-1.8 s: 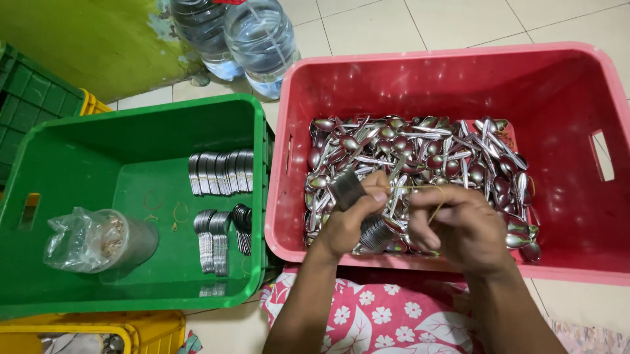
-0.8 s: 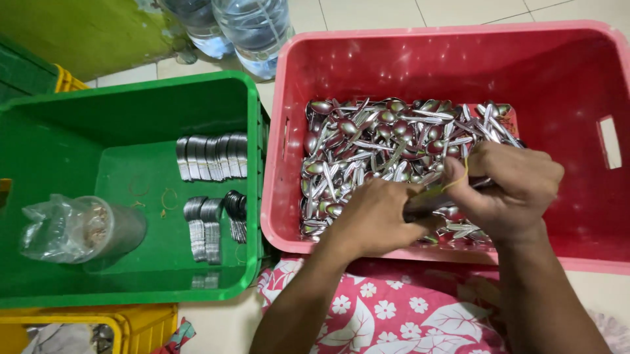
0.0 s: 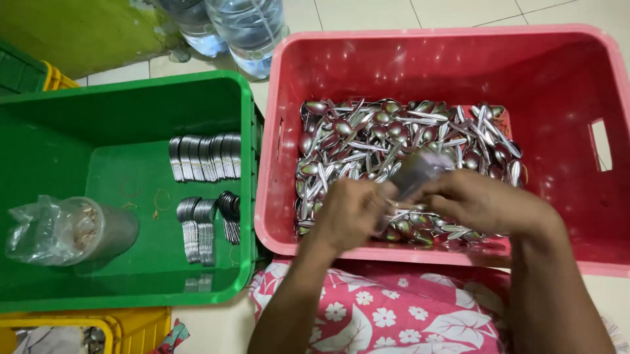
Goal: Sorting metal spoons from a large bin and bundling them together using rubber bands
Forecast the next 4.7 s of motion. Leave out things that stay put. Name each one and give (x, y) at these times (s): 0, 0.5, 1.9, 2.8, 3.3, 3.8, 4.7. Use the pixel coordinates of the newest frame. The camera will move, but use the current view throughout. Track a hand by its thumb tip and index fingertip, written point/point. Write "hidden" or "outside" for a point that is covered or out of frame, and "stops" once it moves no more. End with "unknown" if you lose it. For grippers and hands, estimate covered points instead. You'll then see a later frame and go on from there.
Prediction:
bundle of nested metal spoons: (406, 187) (334, 149) (336, 159) (346, 172) (368, 186) (398, 193) (364, 174)
yellow rubber band: (404, 205) (415, 167) (416, 185) (386, 194) (418, 207) (414, 191) (383, 166)
left hand: (389, 196)/(385, 218) (312, 137)/(350, 134) (319, 156)/(351, 151) (337, 173)/(358, 197) (352, 194)/(379, 201) (387, 213)/(380, 200) (330, 163)/(365, 151)
right hand: (438, 206)/(417, 207) (563, 180)/(587, 137) (533, 193)/(540, 122) (464, 226)/(452, 238) (498, 221)/(478, 194) (426, 200)/(423, 163) (392, 191)/(397, 181)

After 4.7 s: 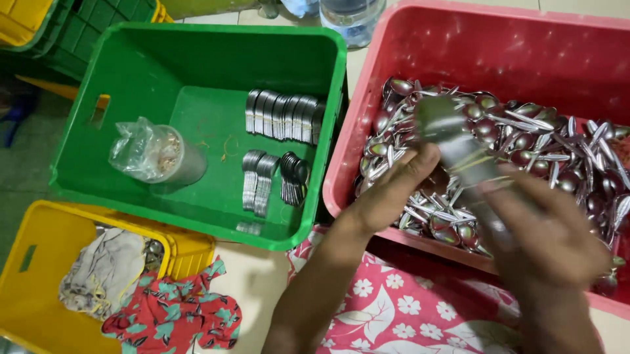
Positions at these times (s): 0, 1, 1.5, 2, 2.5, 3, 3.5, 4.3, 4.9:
bundle of nested metal spoons: (471, 167) (220, 169) (227, 191) (236, 180) stops
loose stack of metal spoons: hidden hidden hidden hidden hidden hidden hidden (477, 139) (480, 177)
left hand: (417, 150)/(453, 145) (223, 173)/(206, 173) (241, 206)/(228, 195) (319, 184)/(304, 171) (411, 141)/(397, 129) (397, 126)/(396, 114) (417, 135)/(412, 129) (498, 149)/(476, 168) (488, 148)/(488, 171)
right hand: (475, 195)/(487, 185) (457, 253)/(457, 222) unknown

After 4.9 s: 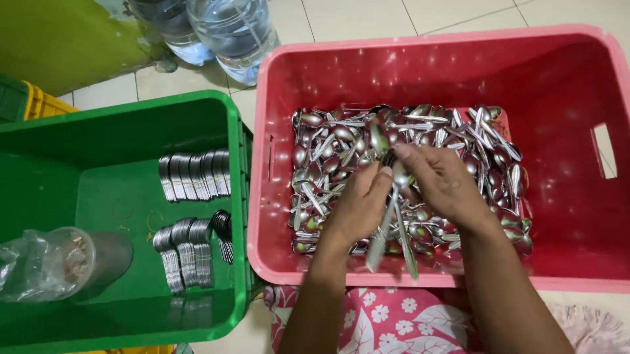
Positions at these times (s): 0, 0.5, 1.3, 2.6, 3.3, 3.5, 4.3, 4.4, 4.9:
loose stack of metal spoons: (391, 202) (381, 192) (444, 180) (495, 153) (527, 157) (503, 160) (502, 169) (500, 165) (504, 157)
left hand: (388, 174)/(397, 192) (393, 180)/(392, 203) (358, 161)/(357, 136) (462, 160)/(459, 166) (372, 107)/(367, 111) (406, 125)/(401, 122) (361, 141)/(352, 147) (380, 134)/(371, 140) (415, 137)/(411, 138)
right hand: (403, 145)/(394, 168) (382, 163)/(374, 170) (485, 118)/(455, 120) (498, 133)/(502, 118) (556, 121)/(554, 116) (479, 153)/(484, 132) (508, 130)/(513, 117) (496, 130)/(509, 114) (535, 121)/(544, 111)

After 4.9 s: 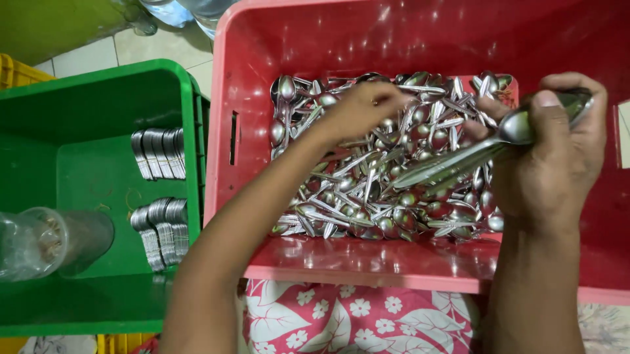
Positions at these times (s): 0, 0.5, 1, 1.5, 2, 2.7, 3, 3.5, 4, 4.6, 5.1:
loose stack of metal spoons: (497, 143) (487, 159) (424, 161) (399, 177) (408, 183) (413, 198) (448, 175) (453, 167) (487, 168) (508, 151) (472, 160)
left hand: (401, 112)/(399, 112) (342, 122)/(341, 119) (393, 115)/(388, 109) (380, 128)/(390, 133) (404, 161)/(407, 156) (373, 140)/(418, 88) (337, 159)/(341, 143) (344, 103)/(344, 97) (417, 191)/(414, 203) (349, 168)/(351, 155) (390, 116)/(388, 115)
right hand: (540, 97)/(555, 82) (494, 114)/(498, 101) (396, 157)/(411, 123) (379, 152)/(388, 142) (418, 133)/(412, 128) (408, 162)/(405, 150) (451, 126)/(456, 108) (436, 127)/(463, 106) (570, 104)/(555, 106) (554, 86)/(568, 80) (437, 141)/(470, 110)

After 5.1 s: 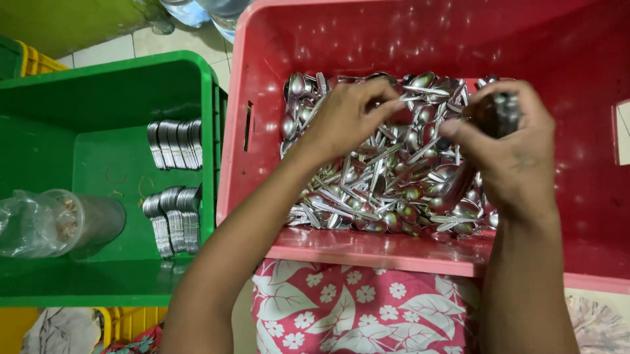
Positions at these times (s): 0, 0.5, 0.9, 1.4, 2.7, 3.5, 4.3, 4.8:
loose stack of metal spoons: (477, 148) (489, 152) (483, 151) (520, 131) (448, 160) (447, 160) (461, 152) (467, 156)
left hand: (400, 108)/(398, 108) (364, 142)/(375, 130) (388, 80)/(382, 81) (394, 174)/(403, 175) (367, 130)/(371, 123) (419, 131)/(426, 117) (313, 157)/(318, 151) (334, 139)/(336, 137)
right hand: (445, 129)/(476, 101) (486, 112)/(508, 87) (491, 95)/(504, 104) (560, 106)/(607, 70) (460, 119)/(461, 114) (425, 149)/(441, 127) (455, 117)/(468, 99) (455, 119)/(467, 105)

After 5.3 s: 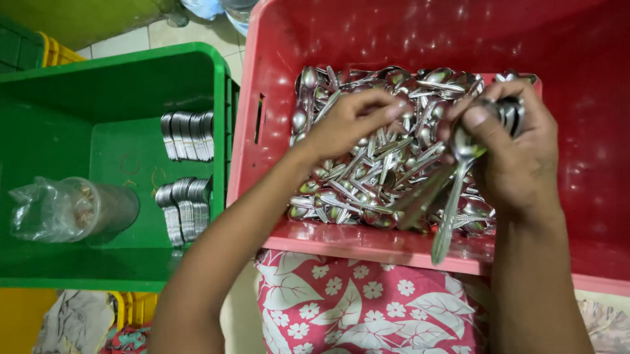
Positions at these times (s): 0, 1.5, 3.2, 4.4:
loose stack of metal spoons: (468, 155) (423, 151) (436, 153) (445, 171)
left hand: (394, 120)/(393, 126) (366, 132)/(355, 132) (367, 146)/(371, 131) (391, 145)/(382, 138)
right hand: (473, 114)/(488, 99) (395, 155)/(410, 124) (403, 151)/(434, 113) (426, 144)/(414, 138)

